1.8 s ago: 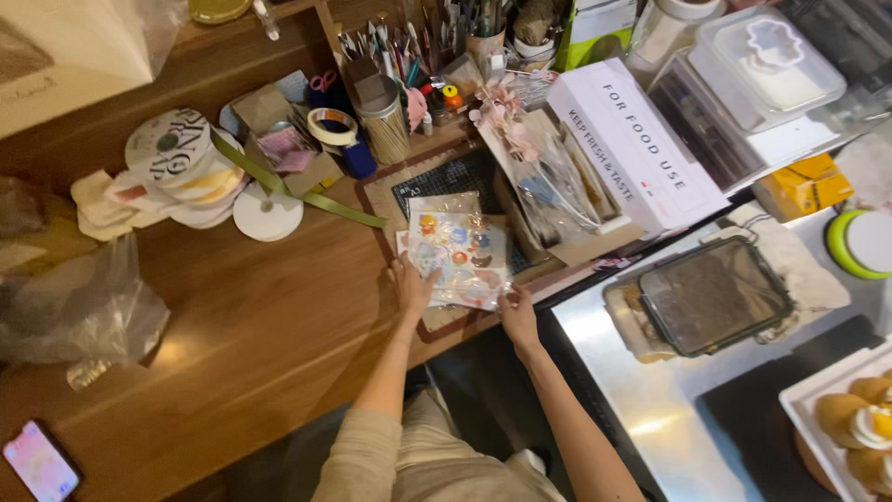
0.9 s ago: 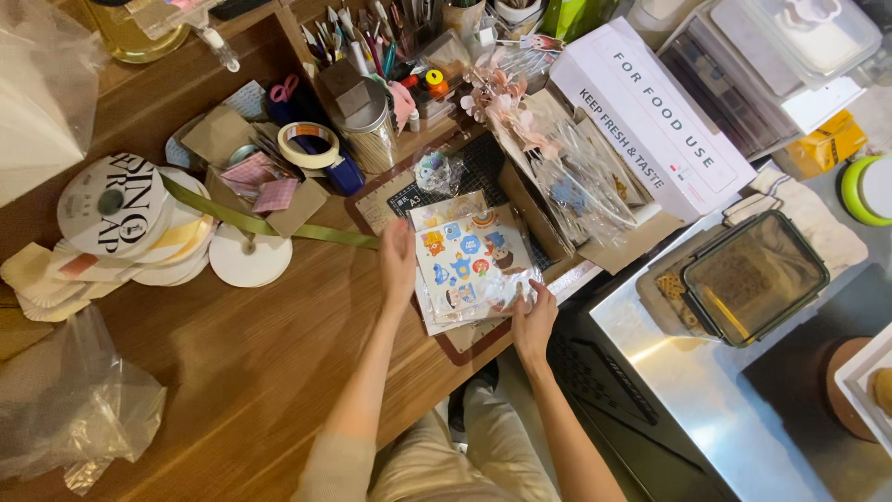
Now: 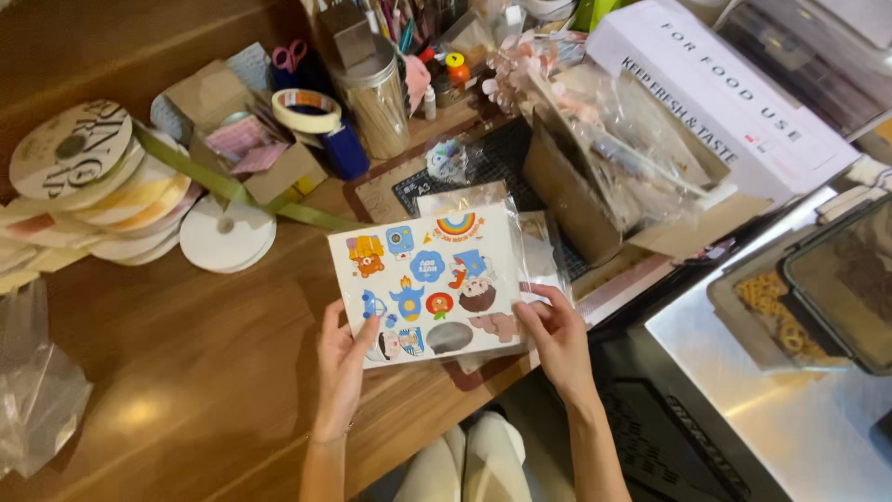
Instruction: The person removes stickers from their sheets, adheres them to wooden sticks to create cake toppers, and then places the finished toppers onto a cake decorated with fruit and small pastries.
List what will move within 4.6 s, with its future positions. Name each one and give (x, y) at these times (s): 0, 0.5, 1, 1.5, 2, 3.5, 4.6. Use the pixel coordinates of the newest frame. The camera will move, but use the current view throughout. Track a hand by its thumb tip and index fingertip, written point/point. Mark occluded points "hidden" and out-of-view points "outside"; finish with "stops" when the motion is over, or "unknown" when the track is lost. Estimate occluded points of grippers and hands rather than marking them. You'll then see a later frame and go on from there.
bear, rocket and rainbow sticker sheet: (429, 287) (267, 446) outside stops
clear plastic sleeve: (432, 287) (267, 459) outside stops
globe and boy sticker sheet: hidden (489, 265) (371, 412) (239, 369) (222, 384) stops
clear plastic sleeve: hidden (492, 265) (374, 411) (239, 369) (222, 384) stops
packet of blue birthday stickers: hidden hidden (482, 331) (490, 282) (445, 473) (360, 445) outside
left hand: (375, 319)/(363, 299) (277, 403)/(216, 406) (343, 440)/(353, 436) (258, 438)/(172, 458) (397, 499)/(393, 448) outside/(360, 470) outside
right hand: (520, 307)/(521, 291) (491, 328)/(498, 295) (432, 483)/(419, 446) (544, 304)/(563, 302) (538, 463)/(537, 429) (459, 457)/(449, 477) (529, 501)/(459, 476)

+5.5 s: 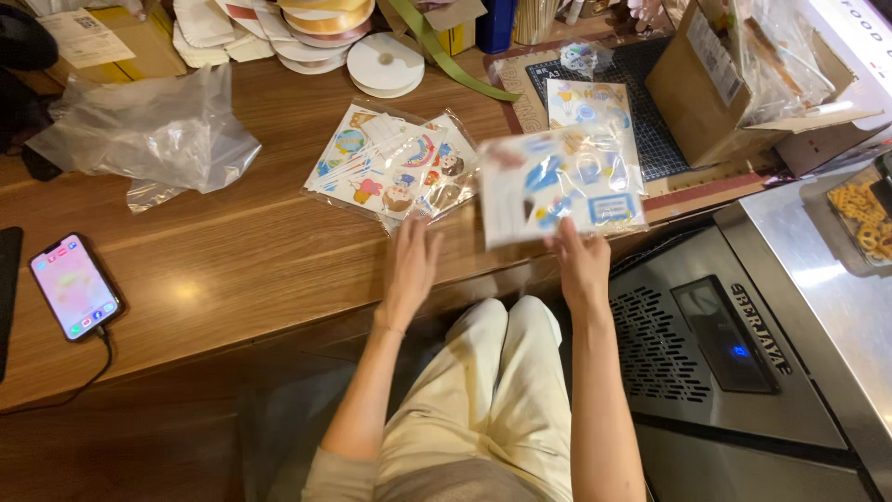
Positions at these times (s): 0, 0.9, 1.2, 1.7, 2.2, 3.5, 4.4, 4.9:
bear, rocket and rainbow sticker sheet: (438, 167) (454, 244) (447, 249) (435, 259) (429, 257) (449, 212) (471, 224) (482, 232)
clear plastic sleeve: (440, 167) (446, 234) (445, 243) (440, 253) (430, 247) (461, 213) (497, 230) (501, 235)
packet of blue birthday stickers: (562, 184) (577, 131) stops
left hand: (440, 232)/(432, 219) (426, 268)/(396, 239) (434, 252)/(434, 230) (461, 224)/(459, 223) (449, 211)/(463, 204) (498, 263)/(497, 266) (521, 279)/(524, 272) (428, 194)/(401, 183)
right hand: (566, 209)/(564, 213) (511, 275)/(525, 258) (505, 282)/(517, 269) (495, 238)/(501, 216) (474, 222)/(475, 221) (515, 263)/(512, 247) (521, 277)/(518, 271) (517, 255)/(520, 264)

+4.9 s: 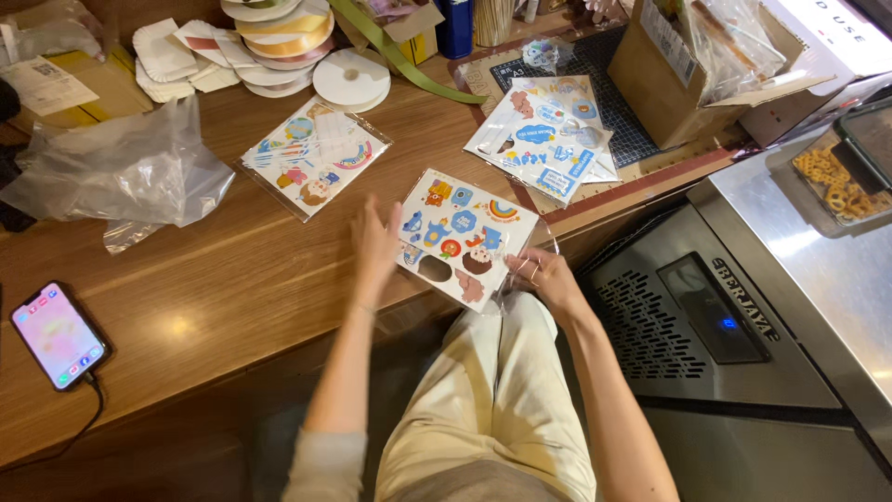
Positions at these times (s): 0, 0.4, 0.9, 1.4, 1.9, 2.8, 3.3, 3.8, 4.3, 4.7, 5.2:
bear, rocket and rainbow sticker sheet: (460, 237) (466, 220) (460, 212) (453, 206) (447, 209) (509, 122) (516, 162) (493, 147) stops
sailor and blue lettering sticker sheet: hidden (434, 254) (426, 246) (428, 245) (431, 253) (444, 144) (379, 192) (434, 191) (448, 191) (441, 168) (441, 168)
clear plastic sleeve: (468, 241) (473, 224) (454, 214) (452, 212) (448, 215) (418, 223) (384, 205) stops
globe and boy sticker sheet: (315, 156) (315, 156) (315, 156) (315, 156) (315, 156) (315, 156) (315, 156) (315, 156) (280, 145) (437, 214) (456, 224)
clear plastic sleeve: (315, 156) (315, 156) (315, 156) (315, 156) (315, 156) (315, 156) (315, 156) (315, 156) (280, 145) (437, 214) (456, 224)
left hand: (403, 205)/(376, 197) (405, 207)/(404, 196) (388, 195)/(383, 189) (386, 183)/(391, 184) (382, 167)/(382, 186) (392, 187)/(394, 184) (351, 188)/(352, 189) (374, 176)/(369, 168) (291, 182)/(286, 182) (466, 284)/(457, 272) (231, 214)/(188, 202)
right hand: (497, 257)/(501, 265) (528, 235)/(530, 239) (519, 225)/(520, 228) (507, 229)/(515, 182) (506, 211)/(524, 168) (552, 151)/(561, 139) (541, 180)/(552, 182) (481, 216)/(478, 208) (432, 248)/(429, 231) (502, 214)/(515, 191) (516, 211)/(525, 194)

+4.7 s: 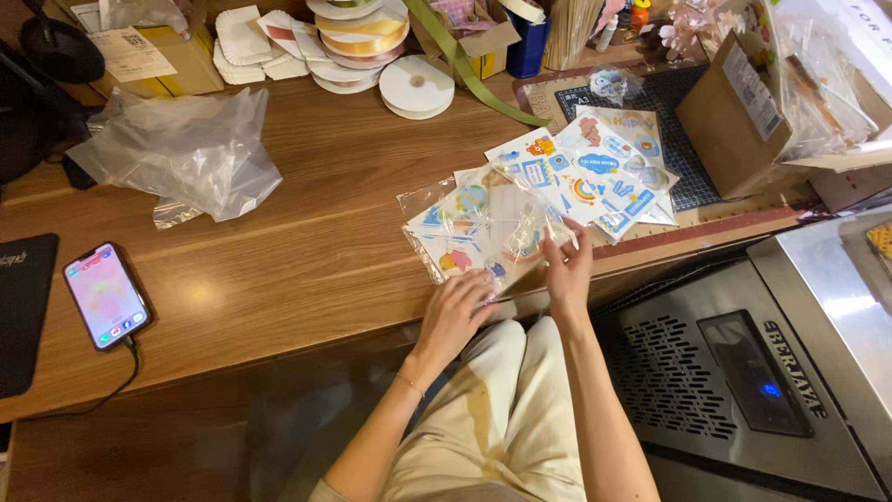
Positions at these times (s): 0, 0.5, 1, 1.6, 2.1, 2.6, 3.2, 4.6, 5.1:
globe and boy sticker sheet: (484, 231) (499, 244) (489, 231) (492, 320) (494, 339) (495, 344) (465, 319) (359, 239) (359, 239)
clear plastic sleeve: (484, 231) (499, 244) (489, 231) (491, 318) (493, 335) (502, 347) (475, 317) (403, 260) (428, 260)
large crumpled plastic bag: (181, 151) (182, 150) (276, 142) stops
small white adhesive pad sheet: hidden (516, 217) (510, 204) (522, 280) (530, 310) hidden hidden (368, 226) (368, 226)
left hand: (504, 307)/(496, 293) (280, 202)/(242, 184) (374, 175)/(372, 173) (476, 299)/(477, 279) (490, 313)/(489, 294) (474, 289)/(464, 245) (418, 257)/(461, 235) (469, 288)/(468, 283) (515, 293)/(513, 284)
right hand: (549, 241)/(567, 220) (564, 241)/(576, 224) (566, 232)/(584, 216) (526, 242)/(531, 215) (520, 248)/(533, 238) (510, 260)/(511, 252) (498, 239)/(491, 233) (504, 298)/(497, 291) (442, 262)/(427, 232)

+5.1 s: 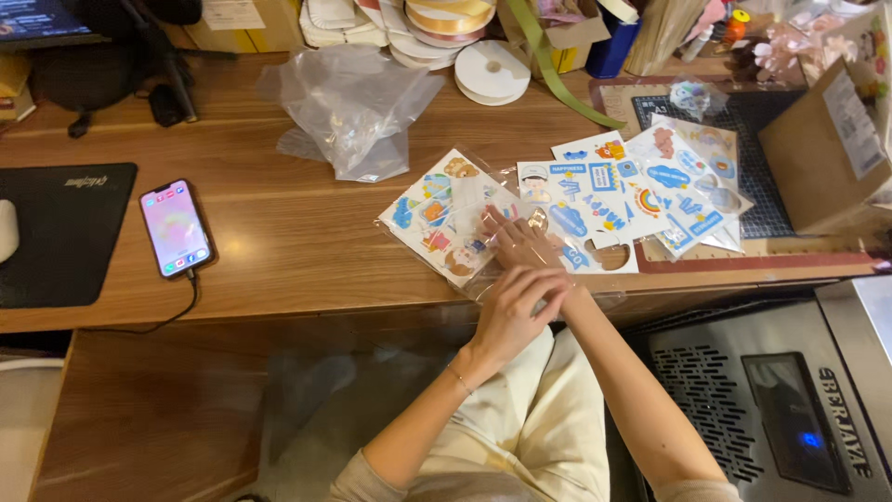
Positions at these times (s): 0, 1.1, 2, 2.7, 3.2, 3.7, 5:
globe and boy sticker sheet: (449, 218) (425, 199) (422, 189) (448, 193) (452, 193) (448, 184) (443, 194)
clear plastic sleeve: (485, 244) (456, 234) (456, 223) (478, 221) (484, 222) (480, 216) (479, 226)
small white adhesive pad sheet: (471, 202) (585, 201) stops
bunch of thin white sticks: hidden hidden (426, 158) (426, 158) (426, 158) (457, 161) hidden
left hand: (569, 291)/(569, 282) (460, 244)/(457, 235) (388, 220)/(388, 199) (420, 229)/(405, 199) (419, 230)/(405, 198) (419, 230)/(406, 197) (408, 235)/(394, 208)
right hand: (493, 250)/(483, 217) (613, 229)/(612, 211) (495, 246)/(460, 238) (473, 256)/(496, 194) (517, 225)/(516, 215) (493, 248)/(493, 204) (501, 237)/(500, 227)

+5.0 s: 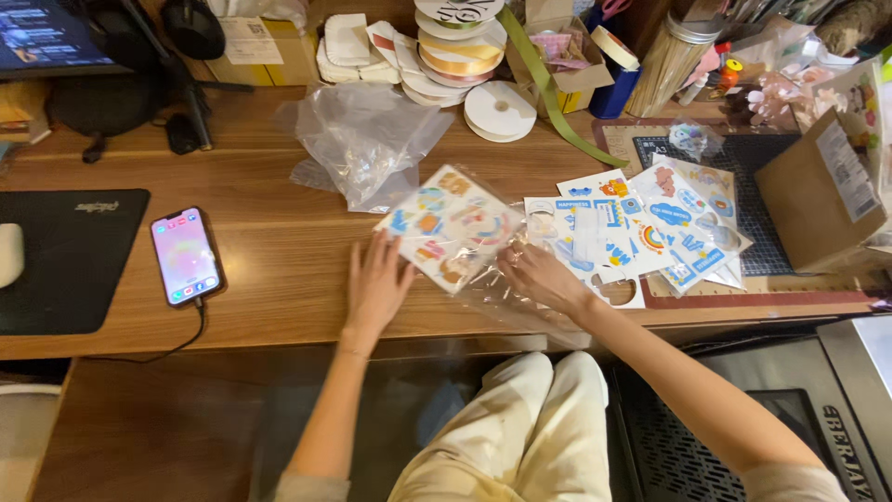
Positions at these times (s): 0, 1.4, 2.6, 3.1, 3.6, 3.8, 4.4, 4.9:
globe and boy sticker sheet: (450, 227) (408, 228) (406, 237) stops
clear plastic sleeve: (485, 259) (424, 273) (418, 284) stops
small white adhesive pad sheet: (588, 234) (588, 234) (594, 236) (590, 237) (639, 288) (652, 311) (664, 357) (628, 342)
single thin white stick: hidden (626, 246) (620, 250) (613, 234) (685, 297) (681, 330) (694, 342) (648, 347)
left hand: (414, 267)/(401, 240) (469, 317)/(467, 281) (591, 238)/(590, 217) (583, 229)/(594, 200) (652, 268)/(656, 263) (666, 328)/(658, 289) (662, 341)/(667, 317) (612, 341)/(627, 336)
right hand: (506, 270)/(505, 261) (632, 253)/(623, 250) (612, 248)/(618, 242) (607, 235)/(607, 229) (650, 281)/(650, 272) (648, 321)/(657, 307) (653, 333)/(642, 324) (624, 343)/(623, 340)

